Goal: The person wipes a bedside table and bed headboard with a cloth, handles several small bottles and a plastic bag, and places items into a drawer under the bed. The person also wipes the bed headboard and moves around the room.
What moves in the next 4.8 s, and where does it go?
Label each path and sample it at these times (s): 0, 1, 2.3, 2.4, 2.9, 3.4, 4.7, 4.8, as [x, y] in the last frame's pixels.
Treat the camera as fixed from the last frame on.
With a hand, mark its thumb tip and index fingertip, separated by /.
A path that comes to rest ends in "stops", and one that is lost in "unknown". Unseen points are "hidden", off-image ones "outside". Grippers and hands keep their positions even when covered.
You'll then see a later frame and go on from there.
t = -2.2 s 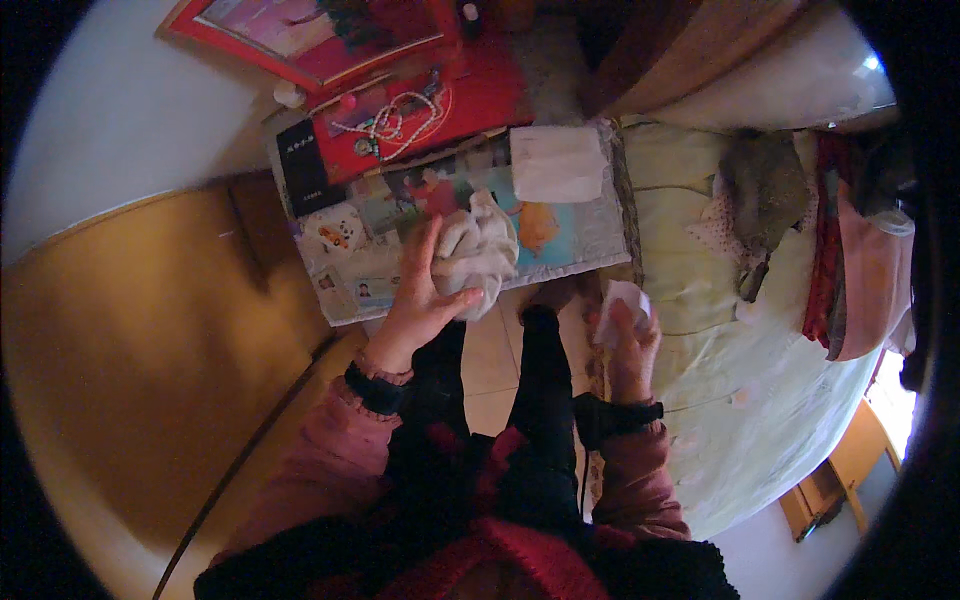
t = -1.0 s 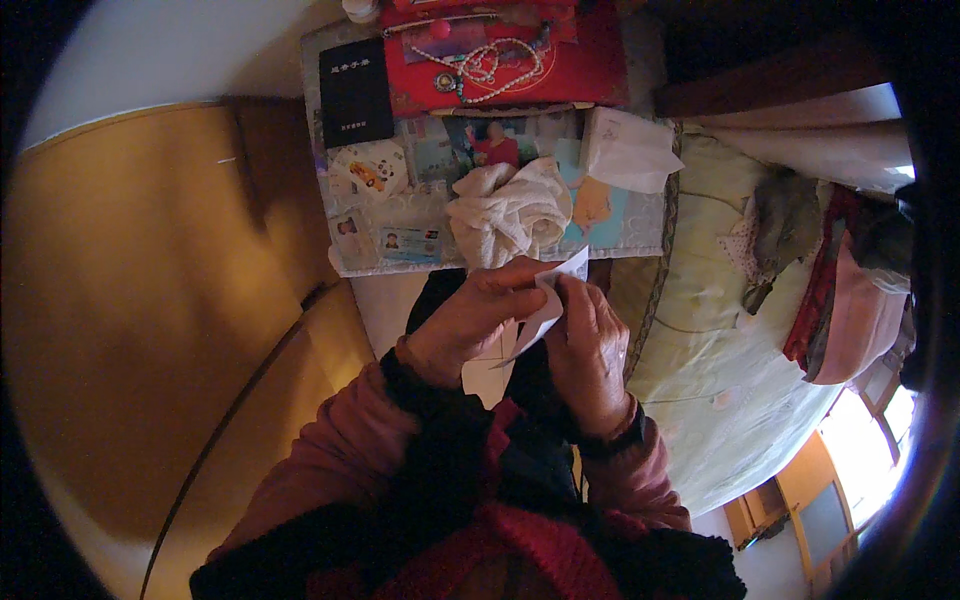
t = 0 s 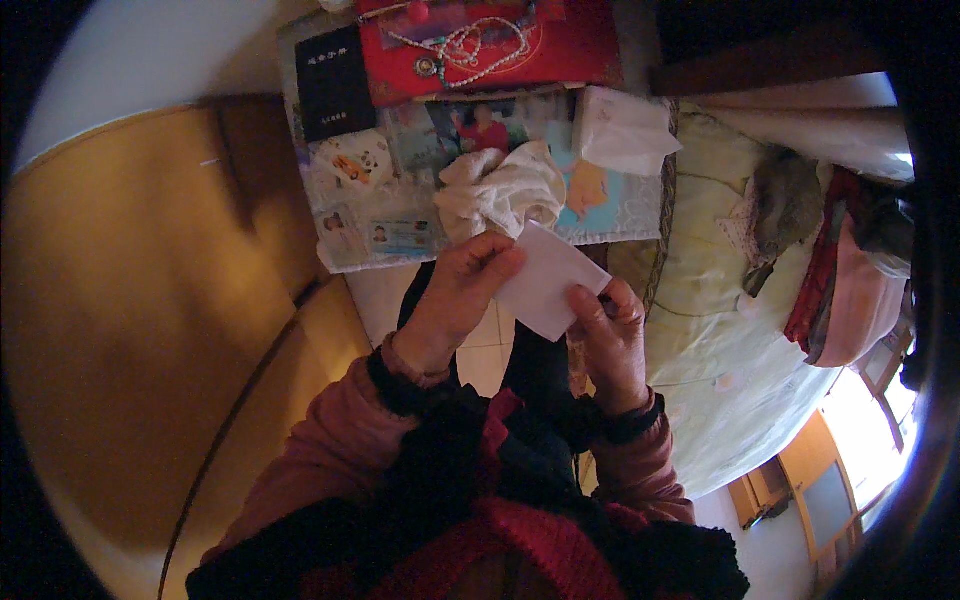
white paper slip with QR codes: [550, 279] [567, 339] [569, 334] [567, 336] [565, 344] [569, 343] [557, 356] [557, 352]
wooden drawer with papers and boxes: hidden hidden [488, 282] [490, 286] [486, 286] [471, 246] [480, 212] [480, 212]
left hand: [519, 255]/[523, 258] [474, 238]/[475, 228] [484, 298]/[487, 286] [488, 306]/[492, 295] [481, 302]/[483, 289] [479, 256]/[483, 243] [490, 195]/[481, 185] [488, 191]/[481, 185]
right hand: [571, 293]/[574, 307] [574, 346]/[572, 338] [572, 339]/[571, 334] [571, 339]/[569, 335] [569, 346]/[564, 338] [574, 343]/[570, 336] [564, 353]/[570, 357] [563, 352]/[568, 357]

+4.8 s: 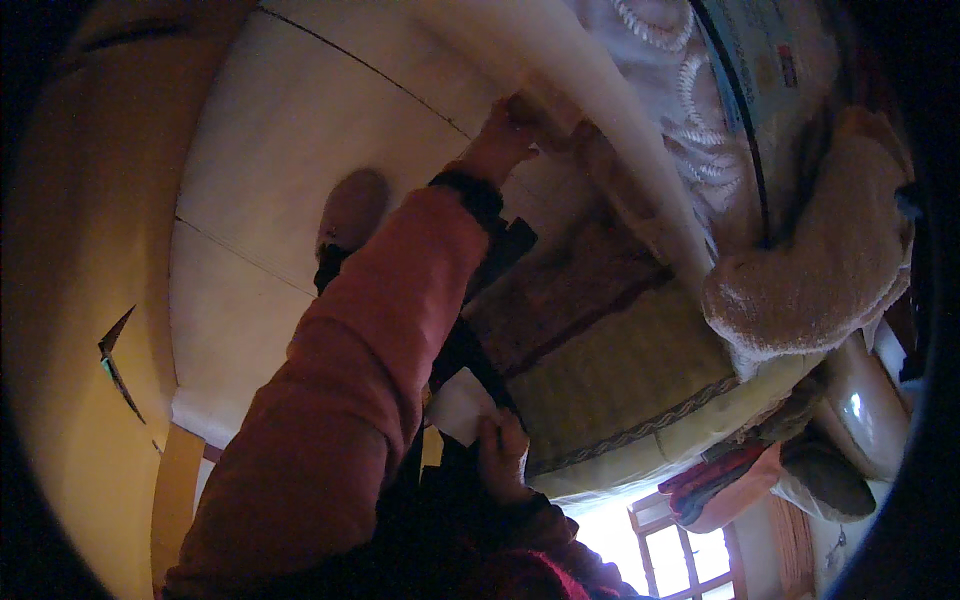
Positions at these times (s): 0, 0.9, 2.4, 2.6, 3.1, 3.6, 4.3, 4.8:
white paper slip with QR codes: [461, 405] [450, 411] [591, 461] [606, 497] [602, 521] stops
wooden drawer with dark clothes: [540, 114] [448, 190] [541, 278] stops
clear plastic bag of papers: hidden [553, 223] [485, 335] [447, 361] [484, 455] [515, 506] [533, 488] [557, 462]
blue binder clip: hidden hidden [572, 362] [533, 395] [512, 484] [519, 530] [539, 550] [583, 513]
left hand: [543, 123]/[530, 108] [417, 267]/[425, 233] [467, 359]/[462, 301] [415, 405]/[405, 330] [487, 507]/[488, 445] [541, 538]/[544, 505] [569, 523]/[566, 482] [621, 480]/[606, 456]
right hand: [484, 420]/[483, 427] [467, 426]/[470, 433] [584, 474]/[581, 479] [585, 503]/[581, 505] [544, 500]/[539, 495] [536, 565]/[533, 549] [539, 550]/[535, 545] [570, 539]/[572, 519]

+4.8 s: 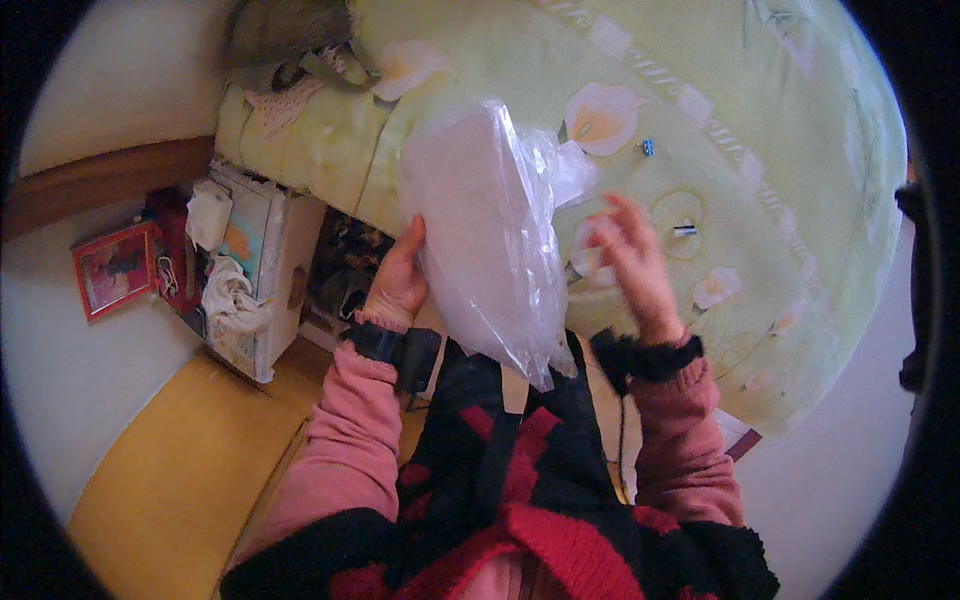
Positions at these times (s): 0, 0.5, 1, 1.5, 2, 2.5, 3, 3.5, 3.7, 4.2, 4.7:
white paper slip with QR codes: [570, 172] [570, 172] [570, 172] [570, 172] [570, 172] [570, 172] [725, 171] [501, 196] [433, 210] [376, 131] [402, 119]
clear plastic bag of papers: [485, 237] [435, 173] [374, 126] [421, 138] [430, 170] [417, 170] [418, 169] [402, 165] [397, 168] [386, 172] [461, 166]
left hand: [416, 218]/[438, 208] [387, 205]/[422, 190] [249, 188]/[257, 165] [478, 218]/[474, 192] [341, 222]/[335, 211] [282, 218]/[287, 211] [370, 244]/[358, 230] [508, 296]/[500, 285] [517, 305]/[509, 293] [519, 349]/[513, 319] [407, 147]/[395, 119]
right hand: [592, 228]/[603, 197] [547, 221]/[501, 198] [548, 92]/[512, 82] [522, 204]/[494, 204] [561, 195]/[560, 197] [557, 163]/[582, 118] [735, 179]/[733, 156] [525, 176]/[526, 159] [506, 177]/[498, 150] [447, 120]/[459, 95] [605, 224]/[670, 174]

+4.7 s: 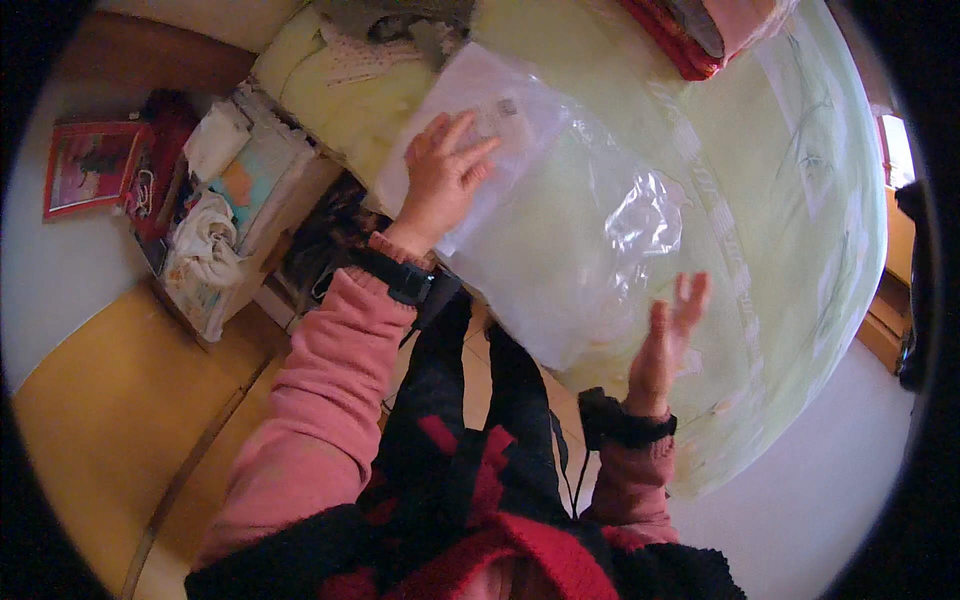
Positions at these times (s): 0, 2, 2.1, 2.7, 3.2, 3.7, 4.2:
clear plastic bag of papers: [518, 195] [607, 251] [606, 252] [594, 240] [575, 246] [569, 243] [561, 240]
blue binder clip: hidden [658, 259] [651, 268] [634, 305] [637, 277] [623, 269] [615, 278]
left hand: [486, 161]/[489, 129] [630, 270]/[644, 261] [632, 278]/[643, 269] [617, 280]/[650, 272] [607, 251]/[610, 250] [608, 258]/[612, 259] [604, 264]/[606, 261]
right hand: [653, 303]/[704, 275] [668, 254]/[663, 251] [660, 269]/[653, 265] [629, 312]/[624, 310] [634, 284]/[637, 285] [623, 276]/[626, 281] [609, 291]/[620, 285]

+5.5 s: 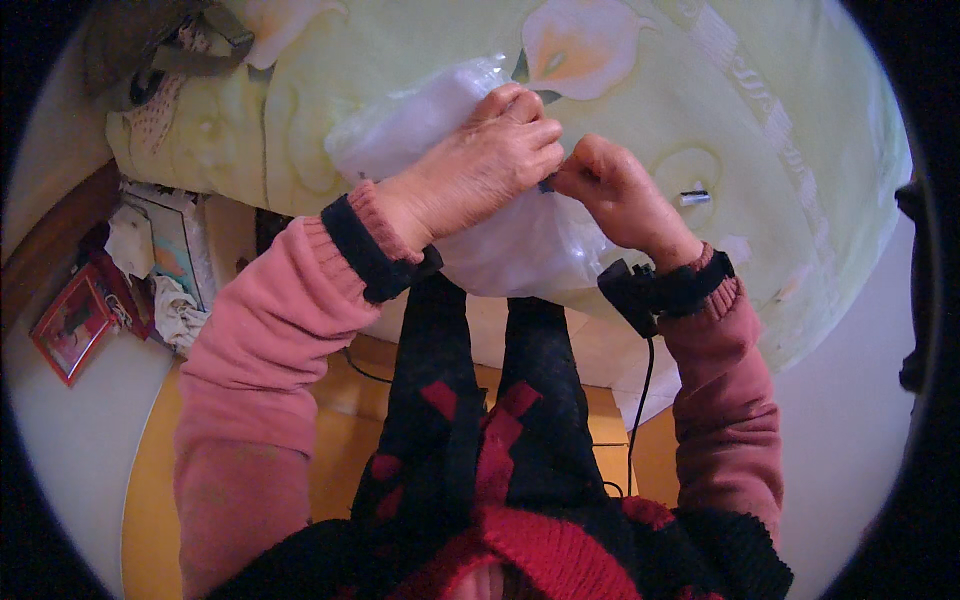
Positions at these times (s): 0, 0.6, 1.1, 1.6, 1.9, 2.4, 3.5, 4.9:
wooden drawer with dark clothes: [270, 232] [270, 232] [270, 232] [270, 232] [270, 232] [270, 232] [267, 276] [275, 254]
clear plastic bag of papers: [468, 180] [455, 177] [450, 236] [344, 257] [324, 196] [324, 183] [287, 201] hidden
blue binder clip: [546, 184] [544, 171] [526, 245] [358, 237] hidden hidden hidden hidden
left hand: [532, 174]/[539, 161] [368, 189]/[338, 170] [422, 269]/[419, 242] [335, 278]/[328, 264] [319, 267]/[292, 266] [362, 256]/[346, 242] [296, 300]/[297, 294] [375, 371]/[378, 353]
right hand: [551, 183]/[574, 185] [545, 189]/[565, 141] [501, 261]/[498, 228] [351, 250]/[351, 220] [326, 191]/[317, 158] [362, 206]/[337, 188] [315, 208]/[313, 207] [721, 235]/[724, 231]

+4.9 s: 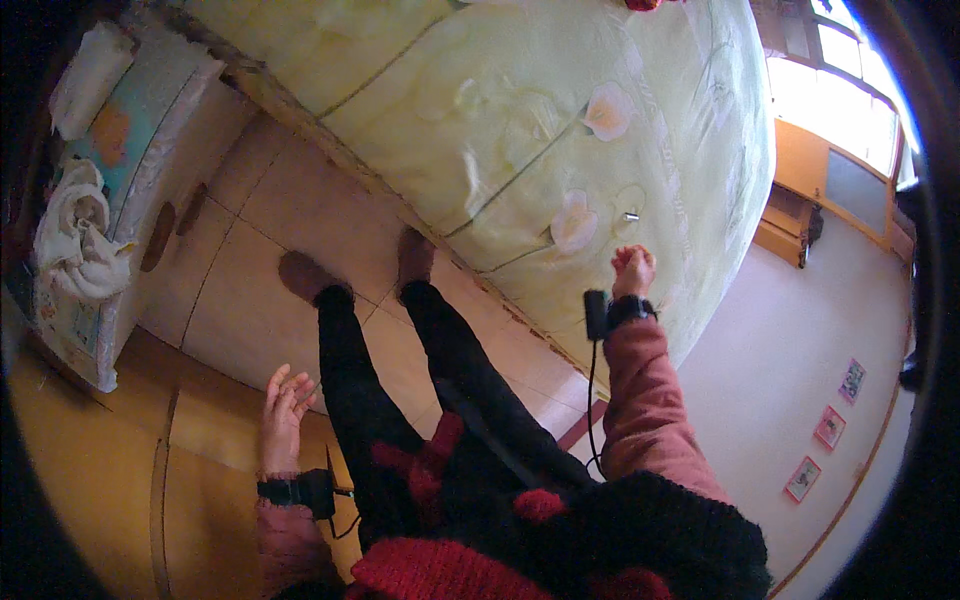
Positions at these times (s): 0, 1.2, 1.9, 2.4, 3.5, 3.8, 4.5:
small metal nail clipper: [631, 216] [223, 467] hidden hidden hidden hidden hidden
white tissue pack: [90, 79] [90, 79] [95, 69] [169, 27] [118, 28] [126, 15] [115, 12]
left hand: [291, 386]/[289, 367] [179, 465]/[187, 421] [183, 440]/[183, 417] [160, 408]/[163, 386] [165, 394]/[166, 371] [166, 393]/[170, 370] [153, 383]/[162, 355]
right hand: [633, 241]/[633, 241] [218, 490]/[192, 478] [141, 62]/[101, 29] [189, 69]/outside [129, 62]/outside [133, 52]/outside [128, 50]/outside

